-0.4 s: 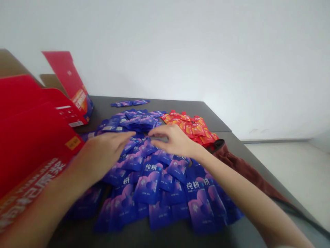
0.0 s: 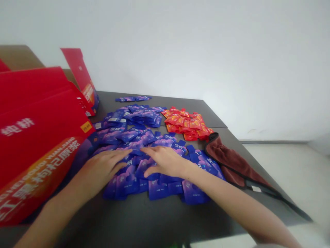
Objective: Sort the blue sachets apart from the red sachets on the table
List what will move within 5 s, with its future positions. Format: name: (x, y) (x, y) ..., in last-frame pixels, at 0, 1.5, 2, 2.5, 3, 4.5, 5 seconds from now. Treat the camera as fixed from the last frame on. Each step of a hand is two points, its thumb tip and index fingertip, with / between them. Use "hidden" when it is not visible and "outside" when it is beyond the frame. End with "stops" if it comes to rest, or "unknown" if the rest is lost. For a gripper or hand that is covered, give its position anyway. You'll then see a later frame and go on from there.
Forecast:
blue sachet: (129, 148) hidden (128, 96) (130, 111) hidden hidden hidden
blue sachet: (146, 151) (173, 121) (142, 95) (140, 110) hidden hidden hidden
blue sachet: hidden hidden hidden hidden (112, 181) hidden (137, 95)
blue sachet: hidden hidden hidden hidden hidden (167, 155) (149, 89)
right hand: (143, 179)/(142, 156) (192, 122)/(179, 113) (156, 101)/(149, 96) (140, 117)/(141, 117) (153, 175)/(149, 149) (174, 159)/(167, 161) (157, 91)/(150, 88)

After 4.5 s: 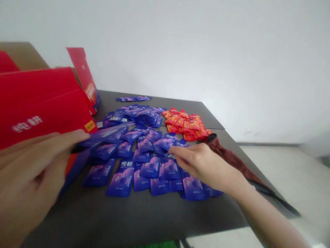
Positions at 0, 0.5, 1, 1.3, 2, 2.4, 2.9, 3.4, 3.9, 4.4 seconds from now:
blue sachet: hidden (140, 96) (133, 108) hidden hidden hidden hidden hidden hidden hidden
blue sachet: (170, 153) (152, 90) (142, 108) hidden hidden hidden hidden hidden hidden hidden
blue sachet: (160, 186) (160, 186) (160, 186) (160, 186) (160, 186) (156, 185) (152, 190) (149, 160) (144, 160) (147, 159)
right hand: (178, 157)/(171, 159) (159, 93)/(153, 90) (141, 113)/(139, 115) (143, 111)/(141, 112) (152, 200)/(150, 172) (162, 190)/(153, 182) (155, 194)/(153, 192) (141, 175)/(142, 167) (139, 152)/(138, 149) (143, 150)/(138, 143)

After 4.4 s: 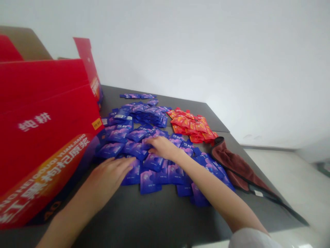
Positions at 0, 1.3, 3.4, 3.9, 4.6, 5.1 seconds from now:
left hand: (127, 167)/(136, 161) (150, 196)/(150, 175) unknown
right hand: (149, 150)/(145, 144) (165, 135)/(164, 127) (164, 114)/(156, 107) (170, 110)/(163, 103) (162, 141)/(150, 144) (150, 170)/(135, 141)

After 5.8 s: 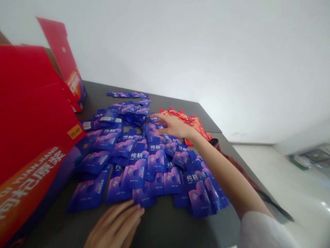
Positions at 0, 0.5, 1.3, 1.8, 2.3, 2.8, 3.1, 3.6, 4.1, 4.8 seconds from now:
blue sachet: (156, 135) (159, 131) (118, 170) (110, 177) (109, 175) (109, 175) (109, 175) hidden hidden hidden
blue sachet: hidden hidden hidden hidden (147, 130) (147, 118) (136, 128) (108, 173) (113, 174) (112, 175)
left hand: (133, 228)/(142, 213) (130, 227)/(140, 216) (109, 214)/(114, 202) (125, 204)/(119, 176) (113, 217)/(122, 203) (103, 223)/(113, 220) (98, 225)/(106, 224) (116, 202)/(112, 179) (120, 208)/(109, 179) (108, 203)/(112, 187)
right hand: (154, 137)/(148, 122) (165, 135)/(163, 126) (122, 153)/(109, 157) (113, 165)/(111, 152) (151, 134)/(148, 122) (153, 124)/(150, 120) (148, 133)/(136, 134) (122, 159)/(104, 161) (129, 132)/(119, 130) (157, 130)/(153, 122)

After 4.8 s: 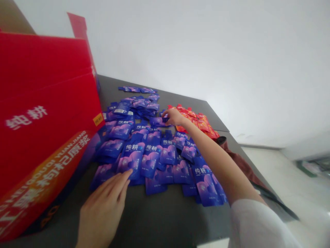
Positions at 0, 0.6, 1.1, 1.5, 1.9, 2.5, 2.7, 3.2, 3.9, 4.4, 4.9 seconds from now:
blue sachet: (160, 122) (162, 158) (157, 159) (157, 157) (157, 157) (157, 157) hidden hidden hidden hidden hidden
blue sachet: hidden (165, 119) (165, 119) (166, 119) (161, 121) (166, 150) (156, 159) (142, 154) (146, 157) stops
blue sachet: hidden hidden hidden hidden (164, 108) (164, 108) (164, 108) (164, 108) (164, 108) (164, 108) (170, 95)
left hand: (127, 184)/(130, 171) (128, 183)/(130, 175) (128, 190)/(131, 178) (126, 194)/(132, 181) (128, 191)/(132, 180) (133, 190)/(135, 178) (134, 191)/(134, 178) (133, 189)/(132, 175) (143, 185)/(151, 168) (137, 186)/(147, 172) (138, 184)/(148, 168)
right hand: (167, 125)/(163, 117) (162, 146)/(156, 155) (150, 173)/(148, 149) (162, 127)/(159, 117) (164, 129)/(161, 119) (170, 162)/(164, 150) (154, 181)/(150, 168) (140, 177)/(138, 173) (175, 118)/(167, 109) (168, 112)/(162, 107) (177, 109)/(171, 105)

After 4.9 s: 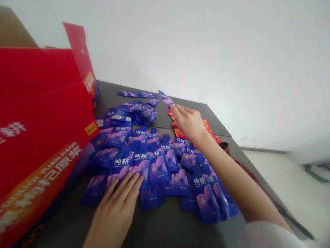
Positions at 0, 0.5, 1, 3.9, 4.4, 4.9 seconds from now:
blue sachet: (167, 101) (167, 161) (172, 168) (162, 162) stops
left hand: (132, 198)/(143, 179) (141, 191)/(145, 173) (139, 231)/(140, 209) outside/(125, 242) (119, 238)/(130, 230) unknown
right hand: (175, 115)/(168, 111) (167, 179)/(164, 174) (217, 221)/(216, 192) (163, 182)/(157, 171) (168, 133)/(165, 124) (156, 125)/(152, 118)

